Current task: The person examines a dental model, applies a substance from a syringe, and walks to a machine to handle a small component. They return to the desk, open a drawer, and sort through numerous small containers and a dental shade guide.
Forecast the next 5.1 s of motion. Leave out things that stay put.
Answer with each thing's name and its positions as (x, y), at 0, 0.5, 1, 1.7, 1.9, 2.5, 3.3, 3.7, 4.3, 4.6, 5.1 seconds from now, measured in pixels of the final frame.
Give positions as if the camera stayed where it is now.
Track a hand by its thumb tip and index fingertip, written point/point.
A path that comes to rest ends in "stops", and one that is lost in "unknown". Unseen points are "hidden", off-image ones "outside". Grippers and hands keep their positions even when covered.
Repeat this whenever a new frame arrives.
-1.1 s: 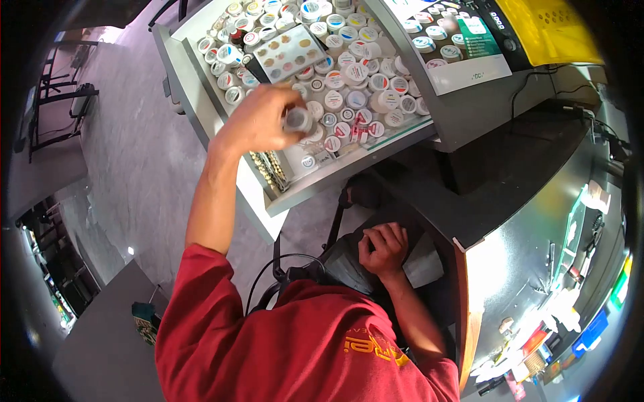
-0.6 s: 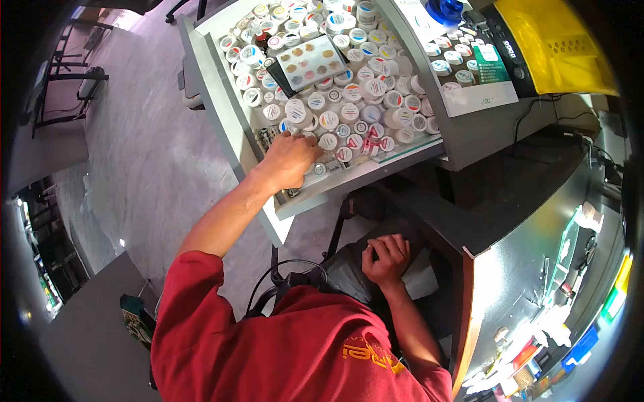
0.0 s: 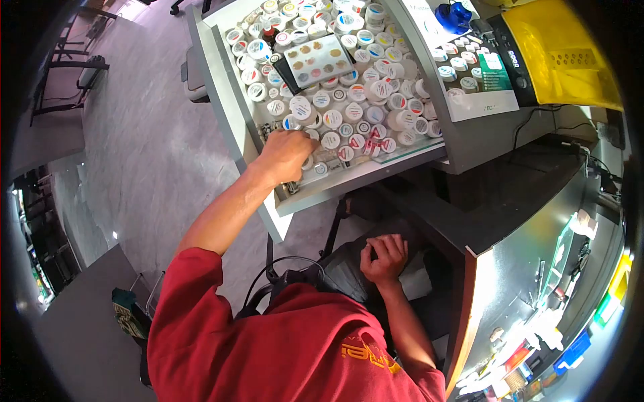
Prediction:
small white-lidded jar: (306, 161) (302, 159) (301, 159) (308, 139) stops
white shade palette with black case: (315, 61) (315, 61) (315, 61) (315, 61) (315, 61) (326, 59) (325, 57) (373, 12) (478, 71) (484, 73) (488, 78)
left hand: (295, 167)/(307, 151) (294, 168)/(305, 148) (298, 168)/(307, 147) (412, 144)/(429, 140) (413, 141)/(432, 135) (331, 84)/(336, 30) (330, 81)/(328, 23) (364, 44)/outside (501, 109)/(510, 55) (496, 104)/(501, 62) (524, 111)/(527, 59)
right hand: (370, 245)/(371, 242) (379, 242)/(381, 240) (387, 240)/(387, 238) stops

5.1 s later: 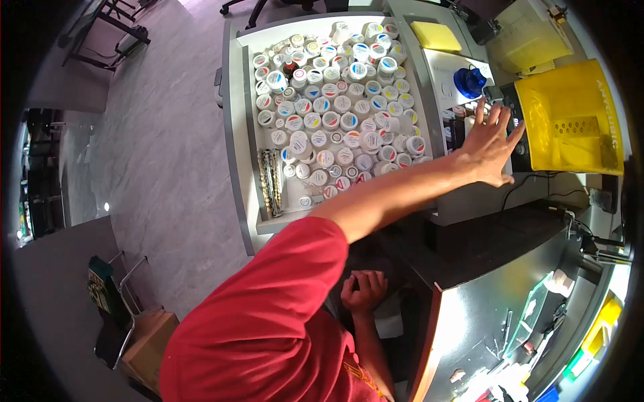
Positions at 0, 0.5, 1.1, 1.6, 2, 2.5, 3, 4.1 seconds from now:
tall white powder jar with labeled lid: (300, 146) (300, 146) (300, 146) (300, 146) (299, 149) (343, 191) (295, 193) hidden
left hand: (505, 175)/(517, 124) (283, 45)/(285, 37) (273, 37)/(269, 36) (285, 36)/(275, 44) (290, 38)/(279, 45) (297, 40)/(285, 44) (302, 43)/(289, 46) (306, 44)/(292, 48)
right hand: (353, 276)/(354, 273) (353, 277)/(354, 275) (353, 274)/(352, 272) (334, 231)/(333, 225) (296, 155)/(297, 136) (335, 194)/(347, 179) (291, 205)/(298, 190) (298, 178)/(297, 171)

